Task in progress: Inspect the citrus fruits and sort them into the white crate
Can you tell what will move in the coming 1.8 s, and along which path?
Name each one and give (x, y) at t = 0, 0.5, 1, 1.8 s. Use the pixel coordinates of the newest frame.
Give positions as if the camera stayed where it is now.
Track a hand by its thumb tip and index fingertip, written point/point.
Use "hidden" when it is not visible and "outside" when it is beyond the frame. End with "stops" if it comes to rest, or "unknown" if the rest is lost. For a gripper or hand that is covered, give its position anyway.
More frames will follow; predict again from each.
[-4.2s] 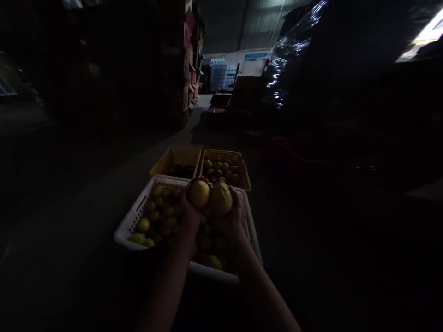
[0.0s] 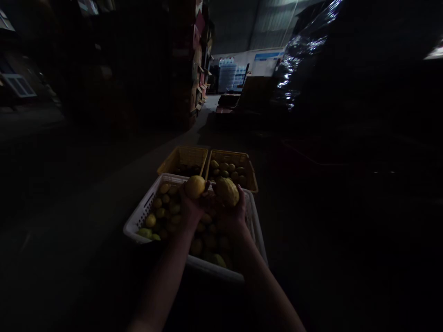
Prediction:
smooth yellow lemon: (195, 187) (192, 180) (195, 179) (204, 180)
large bumpy yellow lemon: (227, 193) (225, 185) (224, 183) hidden
left hand: (184, 181)/(206, 180) (196, 176)/(190, 175) (207, 184)/(188, 172) (214, 188)/(199, 172)
right hand: (235, 186)/(229, 182) (221, 185)/(228, 176) (214, 188)/(226, 176) unknown

